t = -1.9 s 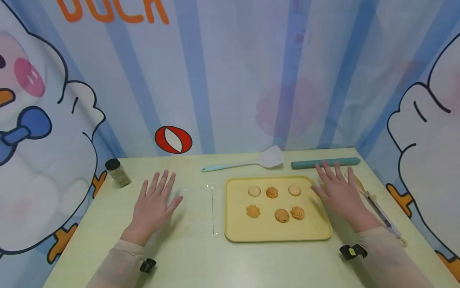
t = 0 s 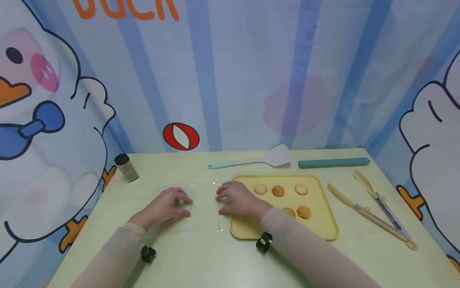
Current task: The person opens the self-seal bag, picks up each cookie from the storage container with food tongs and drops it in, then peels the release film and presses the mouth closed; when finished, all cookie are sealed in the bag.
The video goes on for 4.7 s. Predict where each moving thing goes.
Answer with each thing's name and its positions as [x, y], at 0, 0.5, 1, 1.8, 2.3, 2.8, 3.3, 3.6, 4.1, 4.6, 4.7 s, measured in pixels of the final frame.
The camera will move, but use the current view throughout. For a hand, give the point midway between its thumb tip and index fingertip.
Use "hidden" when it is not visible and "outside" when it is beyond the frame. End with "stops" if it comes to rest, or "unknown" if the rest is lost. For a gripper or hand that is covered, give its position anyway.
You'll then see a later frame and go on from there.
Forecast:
left hand: [195, 204] [194, 203] [194, 201] [193, 201] [191, 200] [192, 198] [193, 201] [192, 201] [191, 198] [187, 193] [186, 190]

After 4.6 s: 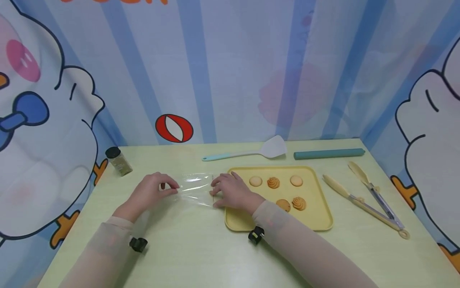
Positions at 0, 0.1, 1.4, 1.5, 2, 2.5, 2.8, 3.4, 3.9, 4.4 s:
right hand: [213, 195] [213, 195] [226, 188] [234, 186] [288, 184] [337, 185] [355, 185] [360, 194] stops

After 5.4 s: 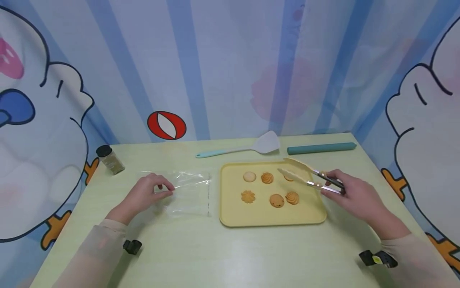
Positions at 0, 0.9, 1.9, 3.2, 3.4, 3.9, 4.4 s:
yellow-tipped metal food tongs: [323, 182] [286, 199] [274, 194] [219, 188] [213, 188] [207, 190] [217, 189]
flower-shaped cookie: [248, 196] [248, 196] [238, 190] [186, 192] [180, 191] [174, 195] [175, 197]
right hand: [314, 181] [282, 195] [272, 193] [220, 186] [214, 185] [208, 187] [218, 185]

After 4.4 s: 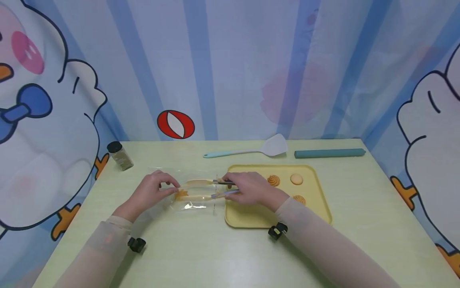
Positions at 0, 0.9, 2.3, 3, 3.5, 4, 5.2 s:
yellow-tipped metal food tongs: [224, 189] [284, 197] [321, 204] [315, 201] [305, 193] [268, 190] [218, 189]
round chocolate-speckled cookie: [282, 204] [282, 204] [282, 203] [277, 201] [266, 192] [231, 190] [184, 191]
right hand: [224, 185] [280, 194] [316, 201] [310, 198] [301, 192] [267, 188] [219, 186]

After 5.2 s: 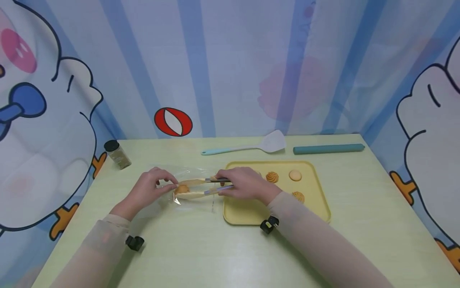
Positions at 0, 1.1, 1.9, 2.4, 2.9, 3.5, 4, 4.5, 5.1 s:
yellow-tipped metal food tongs: [216, 186] [214, 186] [269, 185] [304, 186] [331, 199] [339, 207] [329, 200] [301, 190] [267, 183]
round chocolate-speckled cookie: [183, 190] [175, 190] [172, 195] stops
golden swirl cookie: [298, 197] [298, 197] [298, 197] [298, 197] [298, 197] [298, 197] [288, 192] [262, 183] [230, 181]
right hand: [218, 184] [216, 183] [265, 184] [300, 185] [322, 197] [330, 204] [321, 199] [295, 189] [264, 182]

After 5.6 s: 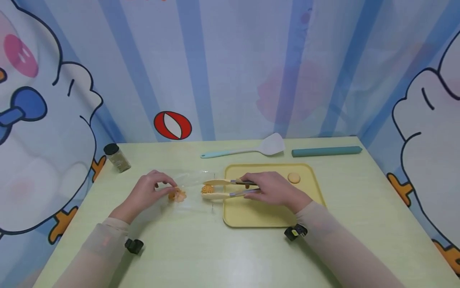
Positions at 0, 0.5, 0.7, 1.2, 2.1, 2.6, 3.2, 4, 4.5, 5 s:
yellow-tipped metal food tongs: [242, 188] [219, 189] [219, 188] [215, 187] [228, 188] [261, 186] [281, 182] [285, 179] [277, 183] [254, 189]
golden swirl cookie: [208, 190] [186, 190] [185, 190] [183, 185] [182, 189] stops
pale plain round cookie: [254, 178] [254, 178] [254, 178] [254, 178] [254, 178] [254, 178] [254, 178] [253, 179] [242, 183] [220, 191]
right hand: [240, 185] [221, 186] [220, 185] [216, 184] [229, 186] [259, 184] [277, 180] [281, 178] [273, 182] [252, 186]

